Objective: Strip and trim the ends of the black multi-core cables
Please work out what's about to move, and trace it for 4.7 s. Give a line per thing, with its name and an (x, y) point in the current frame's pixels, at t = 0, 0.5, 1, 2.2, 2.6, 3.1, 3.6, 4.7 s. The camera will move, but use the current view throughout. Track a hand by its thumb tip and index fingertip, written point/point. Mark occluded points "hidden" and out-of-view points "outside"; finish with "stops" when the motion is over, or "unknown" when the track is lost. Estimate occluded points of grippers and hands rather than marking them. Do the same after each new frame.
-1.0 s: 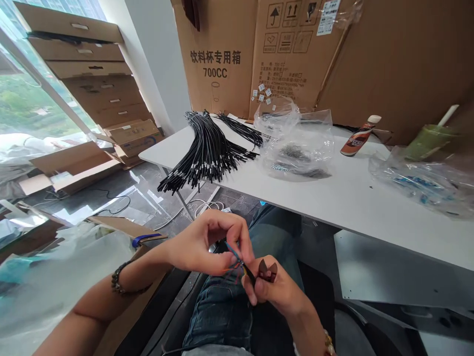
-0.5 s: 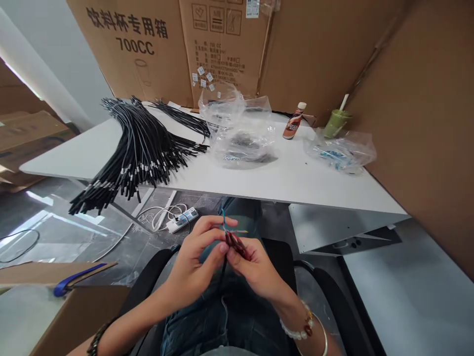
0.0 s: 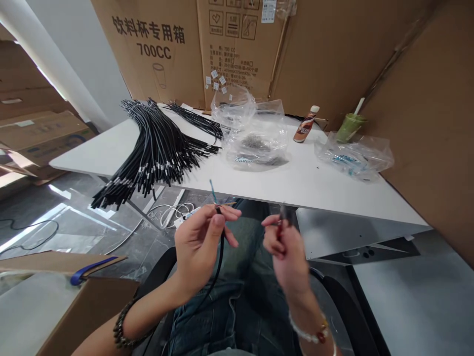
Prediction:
black multi-core cable: (221, 242) (227, 222) (221, 227) stops
red-handled thread snips: (282, 223) (303, 213) (292, 219) (294, 216) (295, 215) (295, 214) (293, 211) (293, 218)
blue foil strip: (213, 193) (257, 196) (261, 198) (259, 194) stops
left hand: (223, 214)/(239, 219) (242, 214)/(257, 209) (242, 216)/(258, 206) (239, 217)/(252, 217) (243, 215)/(254, 218) (244, 215)/(253, 218) (240, 210)/(254, 226) (243, 214)/(251, 226)
right hand: (283, 224)/(263, 227) (283, 218)/(314, 237) (278, 221)/(300, 236) (278, 219)/(314, 236) (278, 218)/(321, 239) (280, 217)/(319, 235) (278, 215)/(313, 229) (277, 221)/(311, 236)

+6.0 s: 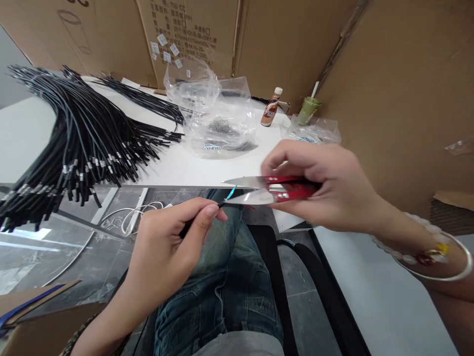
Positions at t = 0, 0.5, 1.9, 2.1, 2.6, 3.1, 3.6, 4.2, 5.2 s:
black multi-core cable: (190, 224) (185, 230) (229, 248) (227, 239) (169, 215) (166, 196) (162, 209) (156, 228) (160, 220)
red-handled thread snips: (274, 189) (239, 204) (241, 219) (245, 204) (271, 161) (322, 117) (299, 126) (262, 216) (247, 207)
blue foil strip: (231, 193) hidden (260, 245) (262, 234) (269, 184) hidden hidden hidden hidden
left hand: (214, 209)/(223, 225) (215, 217)/(221, 237) (231, 249)/(234, 254) (229, 241)/(237, 244) (190, 198)/(205, 204) (197, 184)/(203, 196) unknown
right hand: (260, 195)/(265, 191) (237, 202)/(237, 207) (249, 248)/(265, 243) (242, 241)/(264, 236) (258, 170)/(264, 176) (316, 112)/(319, 113) (292, 125)/(293, 128) (253, 222)/(261, 223) (229, 213)/(248, 214)

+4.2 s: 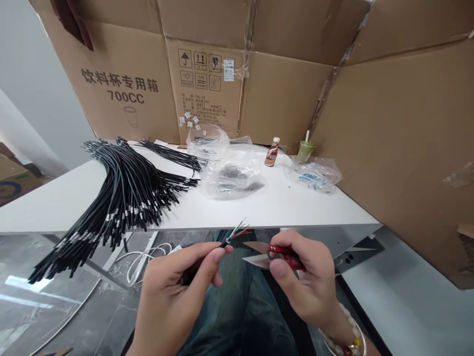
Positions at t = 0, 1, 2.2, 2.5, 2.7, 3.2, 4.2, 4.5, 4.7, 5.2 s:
black multi-core cable: (196, 267) (196, 260) (197, 260) (203, 261) (196, 257) (200, 262) (204, 258) (206, 259) (205, 260) (212, 263)
red-handled thread snips: (276, 256) (262, 248) (262, 245) (259, 248) (279, 239) (272, 235) (277, 238) (274, 240) (273, 241) (276, 244)
left hand: (220, 249)/(230, 259) (216, 243)/(212, 282) (218, 241)/(229, 260) (223, 244)/(232, 269) (218, 240)/(229, 263) (223, 246)/(231, 267) (224, 243)/(233, 262) (227, 247)/(235, 266) (226, 248)/(235, 265) (233, 254)/(233, 276)
right hand: (268, 261)/(276, 263) (249, 254)/(265, 255) (247, 251)/(266, 253) (246, 255)/(268, 249) (262, 245)/(284, 246) (254, 241)/(281, 241) (261, 247)/(286, 242) (259, 250)/(285, 243) (259, 253)/(284, 242) (266, 258)/(292, 241)

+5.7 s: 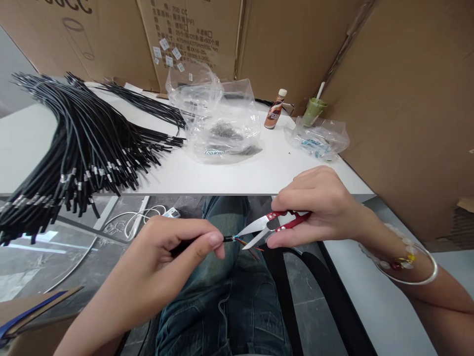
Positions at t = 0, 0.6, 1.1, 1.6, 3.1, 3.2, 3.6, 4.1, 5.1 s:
black multi-core cable: (187, 244) (189, 238) (183, 232) (185, 238) (216, 227) (206, 231) (194, 233) (194, 225) (184, 250)
red-handled thread snips: (271, 225) (270, 223) (251, 218) (278, 200) (279, 218) (286, 213) (291, 226) (246, 229) (235, 219)
left hand: (220, 235)/(217, 265) (221, 228)/(216, 260) (214, 220)/(215, 247) (216, 223)/(219, 248) (214, 216)/(197, 255) (204, 213)/(187, 255) (219, 231)/(183, 261) (213, 227)/(198, 252) (210, 229)/(169, 260)
right hand: (264, 249)/(288, 223) (258, 242)/(277, 225) (247, 224)/(261, 230) (261, 215)/(281, 202) (261, 218)/(291, 213) (266, 216)/(290, 215) (269, 241)/(303, 239) (234, 244)/(264, 222) (226, 226)/(255, 215)

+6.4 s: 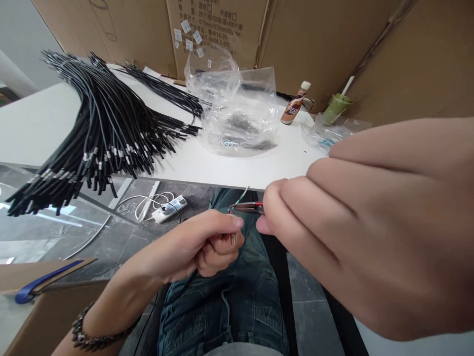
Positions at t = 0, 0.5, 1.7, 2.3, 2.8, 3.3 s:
black multi-core cable: (226, 218) (237, 229) (236, 233) (229, 234) (229, 232) (232, 244)
red-handled thread snips: (258, 208) (263, 223) (272, 227) (277, 216) (280, 182) (238, 203)
left hand: (244, 219)/(208, 241) (254, 231)/(223, 260) (254, 243)/(208, 261) (246, 242)/(204, 279) (251, 231)/(228, 265) (251, 242)/(223, 270)

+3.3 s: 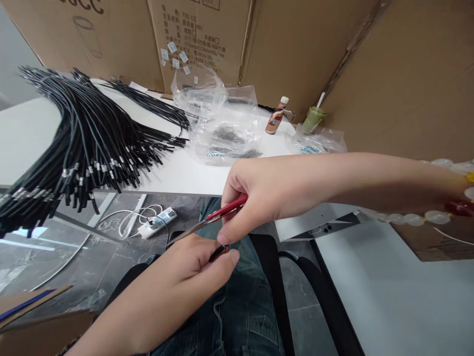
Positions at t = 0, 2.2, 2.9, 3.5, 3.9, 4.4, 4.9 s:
black multi-core cable: (218, 253) (187, 230) (193, 225) (198, 218) (198, 216) (197, 213) (203, 223)
red-handled thread snips: (218, 214) (322, 144) (298, 169) (217, 255) (185, 252) (335, 129) (260, 225)
left hand: (235, 250)/(209, 280) (203, 220)/(190, 263) (200, 217)/(192, 247) (194, 217)/(193, 239) (194, 222)/(197, 235) (205, 206)/(189, 236) (217, 216)/(203, 248)
right hand: (207, 220)/(263, 229) (318, 134)/(321, 131) unknown

